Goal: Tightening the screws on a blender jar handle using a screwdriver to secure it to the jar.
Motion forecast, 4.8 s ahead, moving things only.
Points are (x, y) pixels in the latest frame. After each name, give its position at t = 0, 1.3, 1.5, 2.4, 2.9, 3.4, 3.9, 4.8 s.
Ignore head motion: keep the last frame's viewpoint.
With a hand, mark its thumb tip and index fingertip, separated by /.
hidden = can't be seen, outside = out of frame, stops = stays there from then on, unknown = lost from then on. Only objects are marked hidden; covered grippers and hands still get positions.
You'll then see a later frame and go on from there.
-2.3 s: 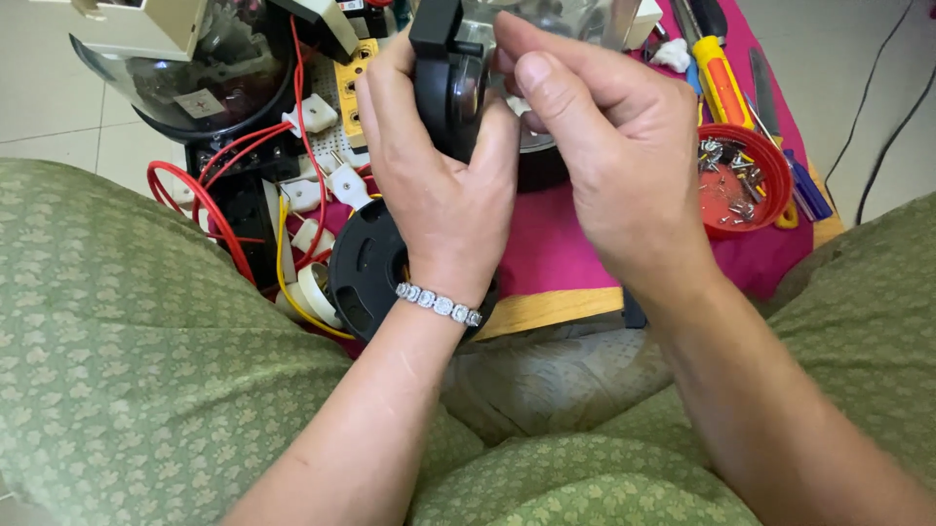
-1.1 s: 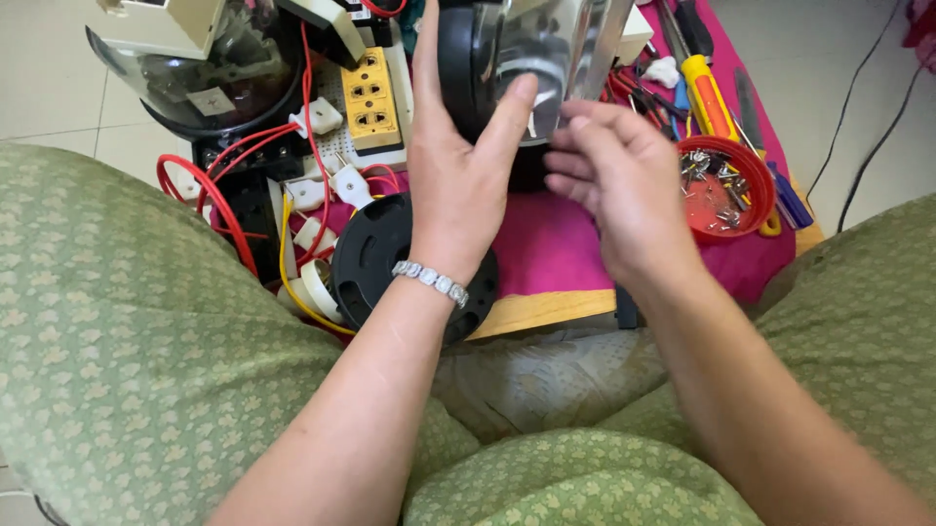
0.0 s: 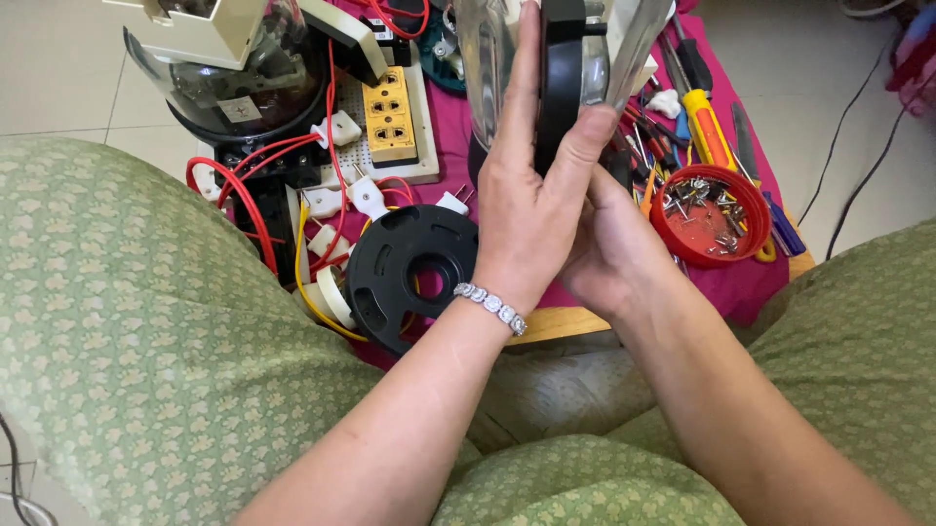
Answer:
glass blender jar with black base: (563, 73) (577, 89) (575, 89) (574, 81) (564, 83) (578, 84) (583, 76) (578, 75)
black plastic jar handle: (560, 80) (558, 94) (554, 94) (536, 81) (540, 78) (549, 71) (513, 72) (551, 69)
left hand: (605, 122)/(531, 19) (622, 140)/(522, 30) (615, 133)/(526, 27) (591, 110)/(522, 36) (595, 106)/(513, 30) (612, 88)/(527, 24) (606, 104)/(481, 17) (594, 125)/(523, 6)
right hand: (576, 158)/(547, 180) (579, 154)/(551, 163) (578, 157)/(550, 165) (577, 165)/(548, 171) (560, 176)/(530, 181) (556, 171)/(525, 175) (557, 164)/(530, 165) (552, 169)/(521, 174)

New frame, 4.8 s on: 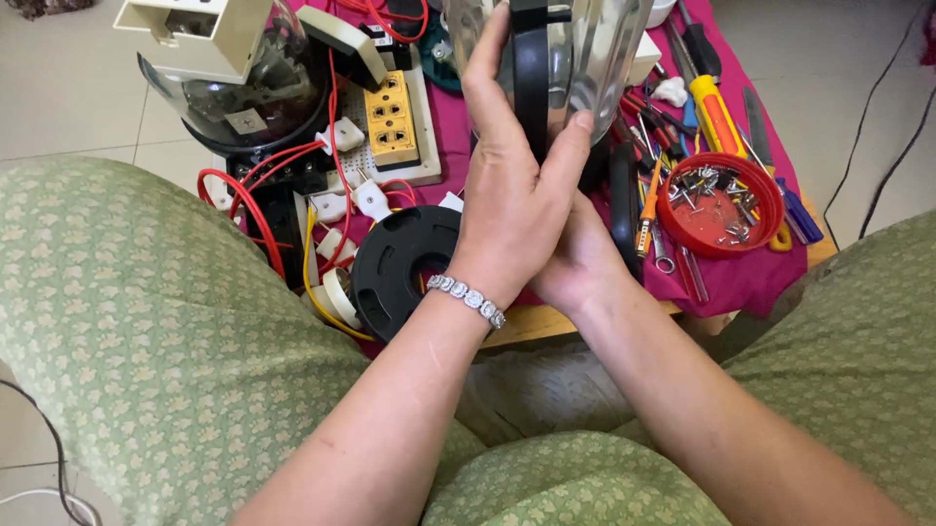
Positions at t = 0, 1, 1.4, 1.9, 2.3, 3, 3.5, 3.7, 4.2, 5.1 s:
glass blender jar with black base: (563, 76) (541, 70) (551, 63) (549, 79) (550, 88) (544, 99) (529, 108) (528, 112) (526, 114) (520, 115)
black plastic jar handle: (529, 73) (543, 59) (534, 50) outside (591, 14) (601, 28) (575, 47) (573, 51) (565, 55) (559, 59)
left hand: (576, 124)/(498, 14) (575, 119)/(497, 10) (568, 112)/outside outside outside (510, 192)/(525, 175) (501, 201)/(514, 177) (503, 212)/(512, 183) (492, 208)/(500, 178) (500, 190)/(503, 183)
right hand: (547, 169)/(517, 174) (569, 178)/(565, 134) (530, 190)/(541, 132) (557, 148)/(545, 104) (581, 82)/(572, 60) (599, 75)/(589, 43) (568, 87)/(563, 59) (560, 89)/(557, 63) (561, 89)/(550, 58) (562, 95)/(555, 55)

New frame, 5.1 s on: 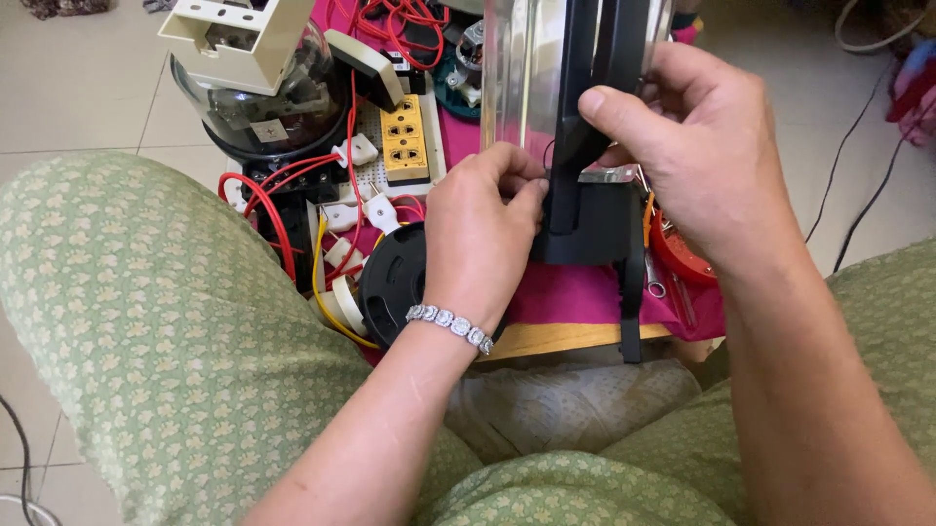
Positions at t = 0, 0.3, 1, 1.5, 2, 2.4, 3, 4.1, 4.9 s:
glass blender jar with black base: (559, 124) (564, 126) (580, 122) (582, 130) (580, 127) (577, 127) (554, 124) (557, 144) (547, 164)
black plastic jar handle: (600, 76) (607, 75) (588, 74) (580, 54) (549, 88) (499, 94) (430, 96) (416, 125) (433, 143)
left hand: (532, 192)/(534, 186) (539, 201)/(543, 167) (598, 163)/(567, 47) (624, 17)/(600, 64) outside/(605, 9) outside/(535, 6) outside/(419, 23) (349, 32)/(398, 51) (381, 66)/(423, 92)
right hand: (600, 108)/(595, 73) (610, 98)/(603, 70) (579, 126)/(578, 88) (581, 121)/(565, 81) (608, 106)/(574, 75) (603, 112)/(563, 91) (559, 135)/(555, 79) (586, 69)/(564, 45) (562, 114)/(557, 72)

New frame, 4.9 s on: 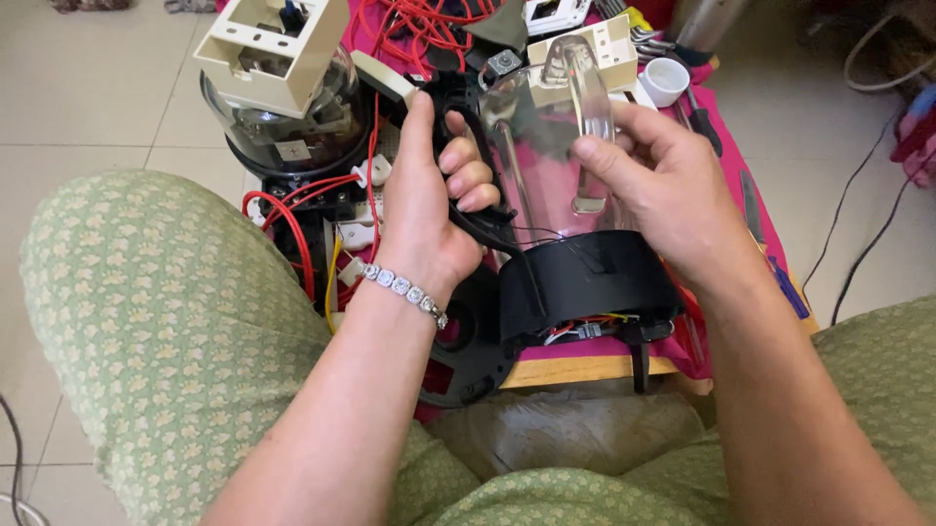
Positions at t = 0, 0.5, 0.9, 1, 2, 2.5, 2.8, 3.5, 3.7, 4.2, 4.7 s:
black plastic jar handle: (456, 172) (453, 165) (451, 162) (452, 160) (450, 150) (463, 147) (473, 146) (470, 141) (472, 137) (461, 137) (445, 150)
left hand: (410, 96)/(449, 123) (409, 95)/(439, 119) (403, 91)/(436, 114) (403, 89)/(435, 113) (399, 81)/(431, 103) (437, 90)/(463, 97) (436, 84)/(491, 113) (436, 103)/(459, 112) (425, 115)/(451, 114) (405, 112)/(430, 116) (393, 126)/(428, 128)
right hand: (588, 153)/(584, 111) (594, 219)/(583, 207) (566, 245)/(558, 209) (544, 253)/(546, 211) (553, 239)/(542, 232) (554, 237)/(537, 217) (562, 233)/(536, 219) (576, 223)/(553, 203) (587, 223)/(562, 201) (580, 226)/(562, 193) (627, 240)/(608, 237)

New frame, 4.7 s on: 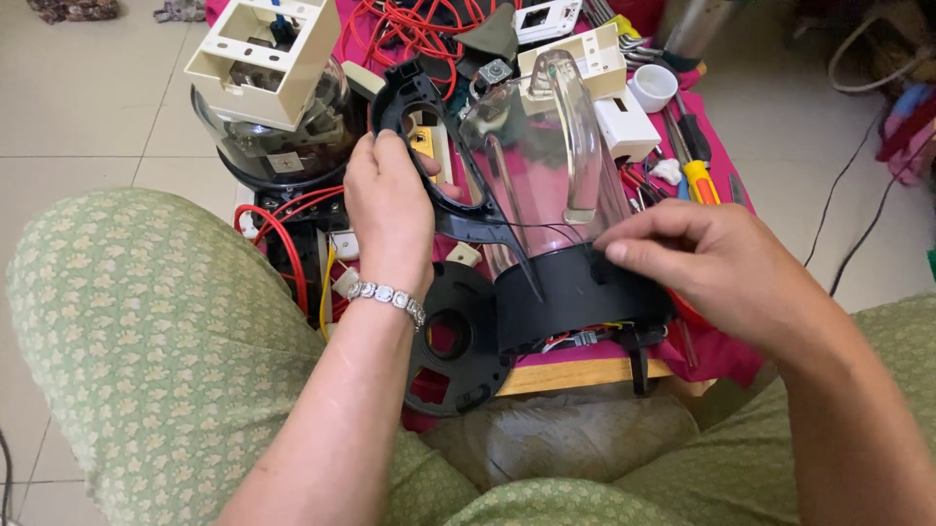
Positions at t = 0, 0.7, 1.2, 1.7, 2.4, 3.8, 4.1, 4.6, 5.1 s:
black plastic jar handle: (436, 164) (456, 172) (461, 171) (473, 183) (472, 185) (502, 181) (501, 182) (492, 210) (497, 212)
left hand: (382, 140)/(418, 141) (399, 145)/(433, 146) (405, 145)/(437, 144) (418, 150)/(450, 160) (418, 151)/(450, 161) (451, 141)/(479, 155) (461, 130)/(487, 148) (454, 157)/(476, 137) (456, 157)/(472, 142)
right hand: (619, 252)/(601, 249) (609, 289)/(605, 286) (602, 280)/(598, 278) (593, 264)/(586, 260) (577, 262)/(566, 252) (588, 275)/(571, 252) (588, 269)/(572, 249) (561, 183)/(528, 116) (534, 186)/(539, 161)

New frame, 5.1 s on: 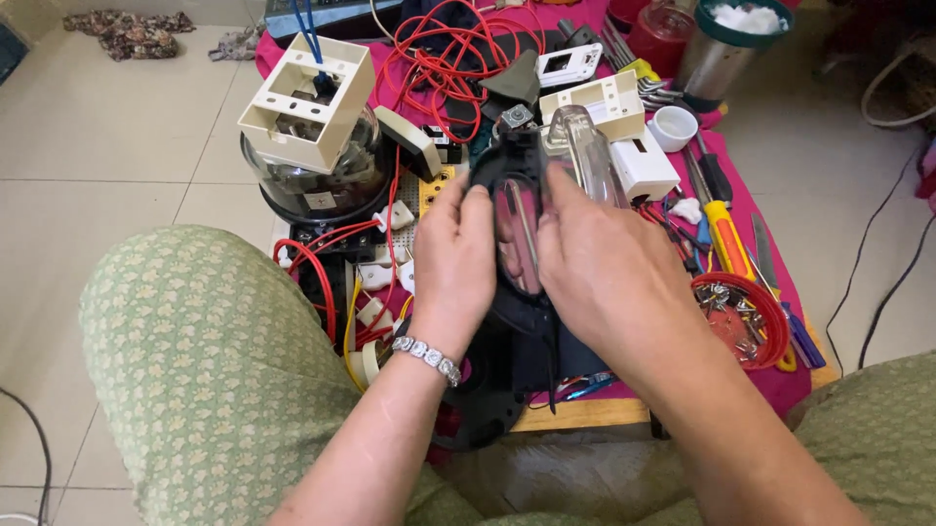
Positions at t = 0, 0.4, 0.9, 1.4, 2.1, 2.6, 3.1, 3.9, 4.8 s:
left hand: (477, 195)/(493, 179) (458, 191)/(484, 188) (478, 195)/(505, 184) (471, 188)/(501, 181) (464, 190)/(491, 174) (469, 184)/(488, 169) (460, 184)/(484, 179) (457, 179)/(481, 186) (455, 179)/(472, 177)
right hand: (551, 224)/(556, 199) (561, 213)/(544, 161) (556, 163)/(564, 161) (543, 155)/(553, 151) (545, 175)/(534, 140) (543, 189)/(534, 155) (532, 192)/(531, 152) (513, 206)/(526, 147) (513, 218)/(532, 151)

